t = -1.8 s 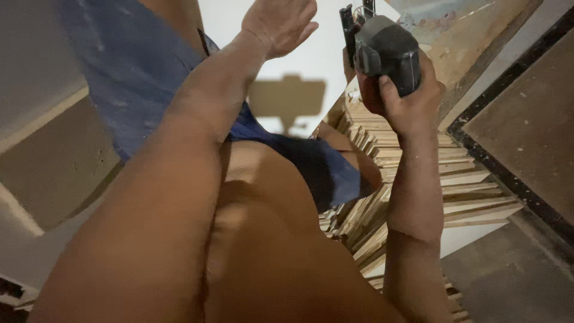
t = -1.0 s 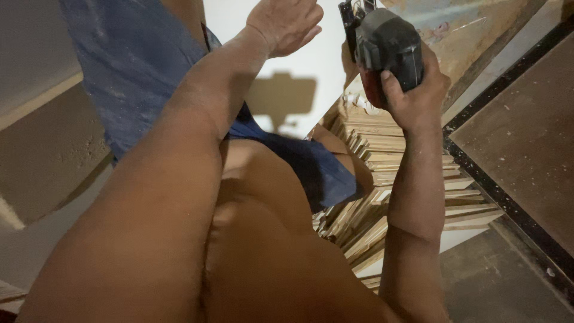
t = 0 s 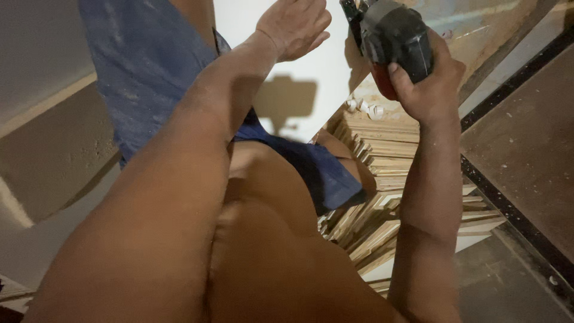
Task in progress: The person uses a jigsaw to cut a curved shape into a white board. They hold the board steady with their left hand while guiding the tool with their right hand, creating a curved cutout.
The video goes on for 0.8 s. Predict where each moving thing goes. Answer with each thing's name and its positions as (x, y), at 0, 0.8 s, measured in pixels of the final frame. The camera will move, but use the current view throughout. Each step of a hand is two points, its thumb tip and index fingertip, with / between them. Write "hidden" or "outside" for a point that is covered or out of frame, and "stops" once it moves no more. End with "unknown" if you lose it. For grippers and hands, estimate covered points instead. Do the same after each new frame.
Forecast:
right hand: (394, 64)/(421, 28) (395, 54)/(417, 13)

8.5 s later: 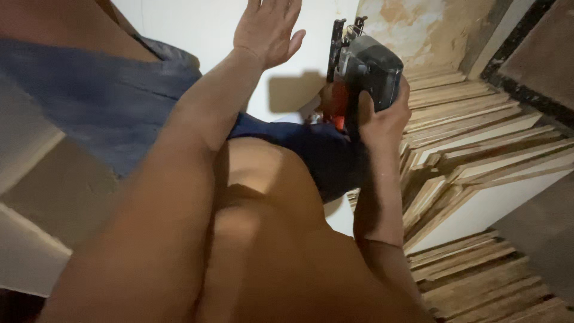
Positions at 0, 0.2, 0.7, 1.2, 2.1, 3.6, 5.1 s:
black and red jigsaw: (366, 76) (367, 75) (369, 72) (370, 67) (371, 58) (376, 40) (377, 17)
right hand: (366, 92)/(394, 73) (367, 93)/(392, 70) (368, 90)/(390, 68) (370, 87)/(395, 61) (372, 77)/(399, 55) (379, 62)/(410, 32) (383, 42)/(411, 3)

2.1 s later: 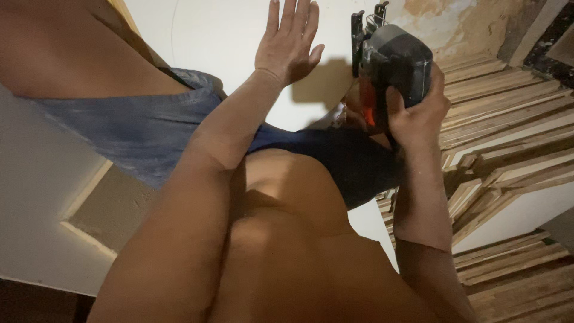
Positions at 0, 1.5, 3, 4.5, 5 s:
black and red jigsaw: (392, 66) (397, 49) (396, 27) (392, 2) outside
right hand: (394, 86)/(423, 62) (401, 71)/(434, 38) (404, 52)/(433, 10) (400, 30)/outside (405, 28)/outside

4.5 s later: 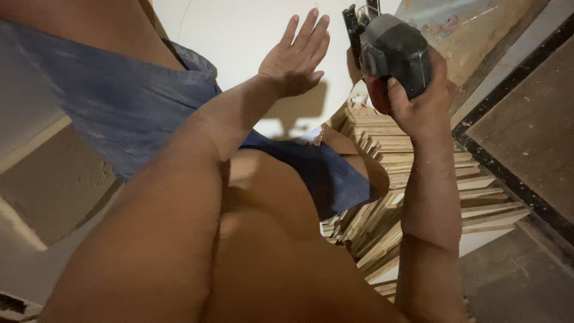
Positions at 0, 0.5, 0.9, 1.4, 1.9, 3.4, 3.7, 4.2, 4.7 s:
black and red jigsaw: (392, 56) (393, 51) (395, 54) (393, 55) (393, 53) (389, 35) (389, 31) (387, 27) (386, 23)
right hand: (393, 80)/(424, 48) (397, 79)/(430, 39) (407, 88)/(429, 38) (406, 88)/(424, 37) (398, 74)/(431, 35) (395, 57)/(422, 18) (394, 57)/(418, 13) (393, 51)/(417, 12) (391, 46)/(413, 5)

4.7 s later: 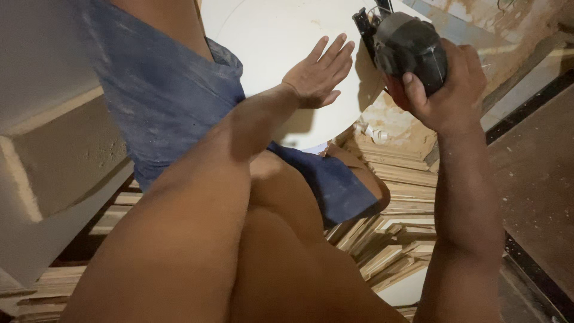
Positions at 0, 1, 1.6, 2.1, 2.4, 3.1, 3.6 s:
black and red jigsaw: (408, 52) (406, 38) (403, 29) (401, 25) (399, 23) (389, 22) (375, 25)
left hand: (338, 94)/(351, 60) (340, 92)/(354, 57) (341, 93)/(356, 57) (342, 93)/(356, 58) (342, 94)/(354, 61) (343, 95)/(351, 70) (341, 107)/(326, 103)
right hand: (410, 73)/(434, 41) (411, 60)/(435, 26) (411, 55)/(432, 18) (407, 52)/(428, 12) (405, 49)/(427, 5) (394, 44)/(418, 4) (375, 40)/(402, 5)

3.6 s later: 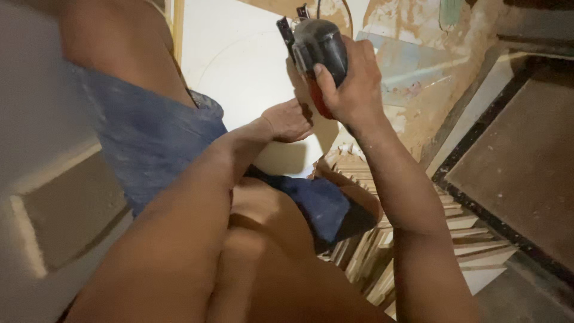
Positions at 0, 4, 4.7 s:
black and red jigsaw: (317, 56) (350, 151) (350, 150)
white board: (262, 85) (285, 121) (285, 121)
right hand: (320, 67)/(335, 38) (352, 162)/(372, 154) (352, 162)/(374, 154)

